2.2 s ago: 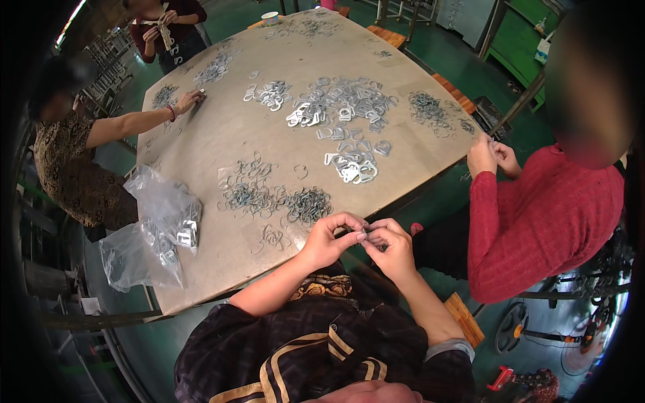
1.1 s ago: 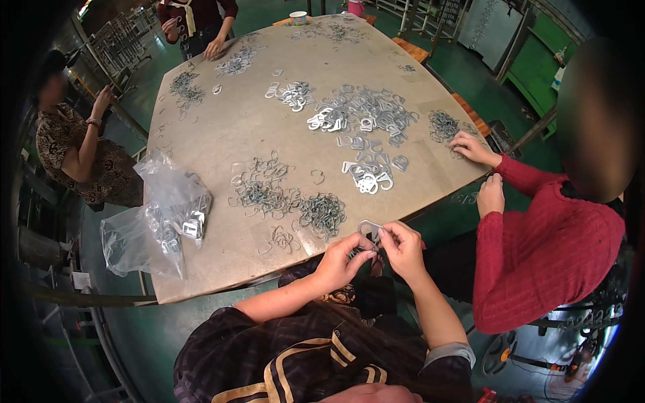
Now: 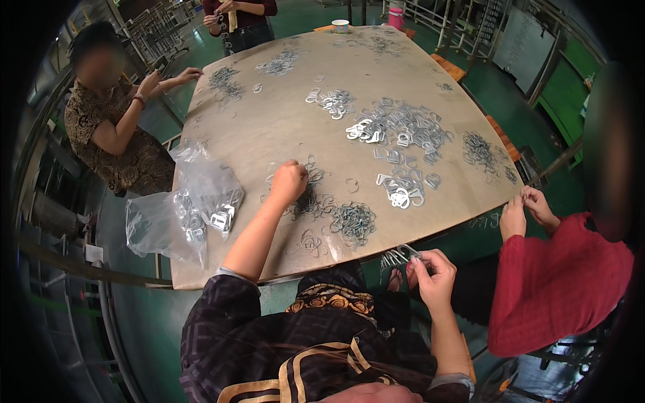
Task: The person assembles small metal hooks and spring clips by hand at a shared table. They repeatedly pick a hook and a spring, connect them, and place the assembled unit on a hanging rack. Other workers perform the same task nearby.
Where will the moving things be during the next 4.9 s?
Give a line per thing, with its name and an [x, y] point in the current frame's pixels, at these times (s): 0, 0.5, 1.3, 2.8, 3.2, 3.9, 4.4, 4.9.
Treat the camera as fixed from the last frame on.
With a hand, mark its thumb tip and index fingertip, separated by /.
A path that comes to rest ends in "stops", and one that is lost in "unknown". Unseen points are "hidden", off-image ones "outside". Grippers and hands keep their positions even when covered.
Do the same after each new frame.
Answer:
flat silver metal hook: hidden hidden [404, 198] [418, 252] [422, 252] [419, 249] [416, 252] hidden
small wire spring clip: [302, 166] [394, 248] hidden hidden hidden hidden hidden hidden
small wire spring clip: hidden hidden hidden hidden hidden [343, 162] [411, 247] [413, 256]
left hand: [304, 176]/[304, 174] [388, 259]/[390, 254] [400, 268]/[402, 262] [333, 199]/[337, 191] [320, 171]/[322, 166] [336, 161]/[339, 159] [406, 255]/[407, 248] [410, 261]/[407, 254]
right hand: [415, 258]/[416, 255] [401, 261]/[404, 258] [397, 205]/[411, 193] [422, 260]/[425, 250] [426, 260]/[429, 250] [421, 258]/[424, 244] [414, 259]/[426, 235] [415, 260]/[426, 237]

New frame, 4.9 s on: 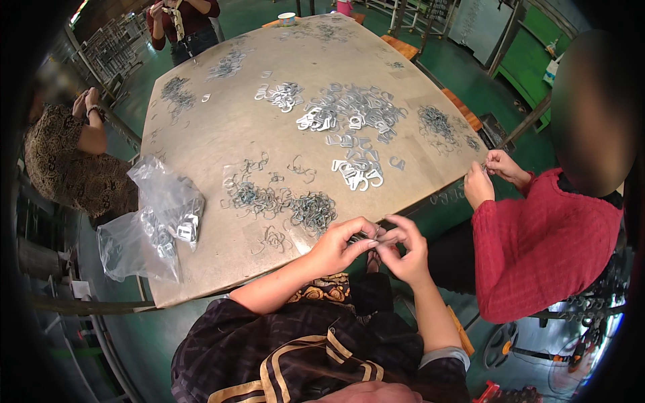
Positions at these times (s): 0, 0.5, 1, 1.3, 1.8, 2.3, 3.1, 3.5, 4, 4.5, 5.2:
chain of linked metal hooks: [375, 244] [361, 256] [365, 256] [366, 247] [362, 242] [377, 235] [375, 244] [400, 234] [535, 278] outside hidden
flat silver metal hook: hidden [376, 174] [392, 195] [368, 218] [377, 231] [387, 227] [401, 227] [435, 216] hidden hidden hidden
small wire spring clip: hidden hidden hidden hidden hidden [291, 164] [407, 223] [452, 227] hidden hidden hidden
left hand: [375, 244]/[371, 237] [371, 263]/[368, 257] [372, 263]/[369, 257] [370, 253]/[367, 248] [346, 221]/[347, 214] [287, 167]/[287, 167] [403, 230]/[404, 224] [389, 205]/[394, 188] [368, 209]/[370, 202] [370, 207]/[371, 202] [368, 203]/[370, 200]
right hand: [381, 242]/[388, 217] [373, 181]/[378, 169] [390, 200]/[388, 192] [377, 218]/[374, 219] [390, 232]/[388, 231] [398, 231]/[397, 225] [397, 235]/[401, 230] [438, 230]/[445, 226] unknown

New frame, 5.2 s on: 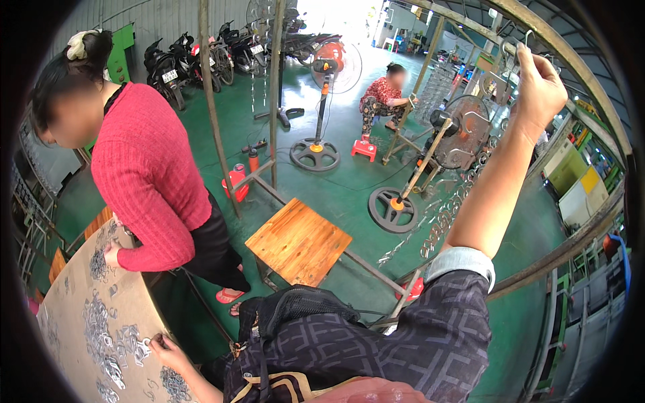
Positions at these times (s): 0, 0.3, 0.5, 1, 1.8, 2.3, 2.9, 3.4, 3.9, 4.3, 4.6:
chain of linked metal hooks: [469, 166] [473, 170] [485, 167] [479, 162] [446, 125] [462, 132] [465, 129] [465, 141] [461, 146] [461, 142] [456, 137]
small wire spring clip: [529, 37] [540, 62] [552, 64] [537, 52] [500, 19] [510, 29] [511, 34] hidden hidden hidden hidden
right hand: [519, 43]/[520, 52] [536, 65]/[539, 72] [549, 70]/[553, 79] [532, 54]/[537, 63] [495, 18]/[502, 25] [501, 32]/[509, 37] [505, 37]/[513, 42] [507, 43]/[515, 50] [380, 220]/[383, 233] [398, 212]/[411, 219] [395, 209]/[402, 211]

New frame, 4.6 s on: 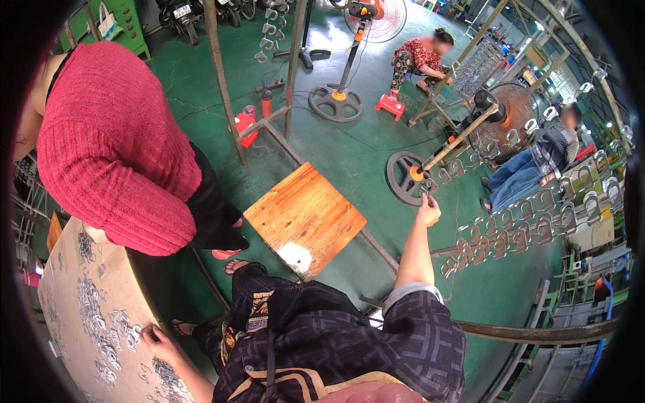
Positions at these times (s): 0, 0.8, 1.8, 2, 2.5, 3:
chain of linked metal hooks: [510, 137] [519, 151] [520, 152] [524, 153] [476, 169] hidden
small wire spring clip: hidden [433, 205] [430, 204] [431, 206] [255, 248] [167, 334]
left hand: [151, 328]/[150, 327] [152, 326]/[151, 326] [153, 326]/[152, 326] [152, 326]/[151, 325] [181, 310]/[178, 305] [168, 340]/[164, 339]
right hand: [422, 195]/[429, 197] [429, 206]/[432, 209] [430, 203]/[434, 206] [431, 205]/[435, 207] [264, 250]/[260, 248] [175, 337]/[170, 334]

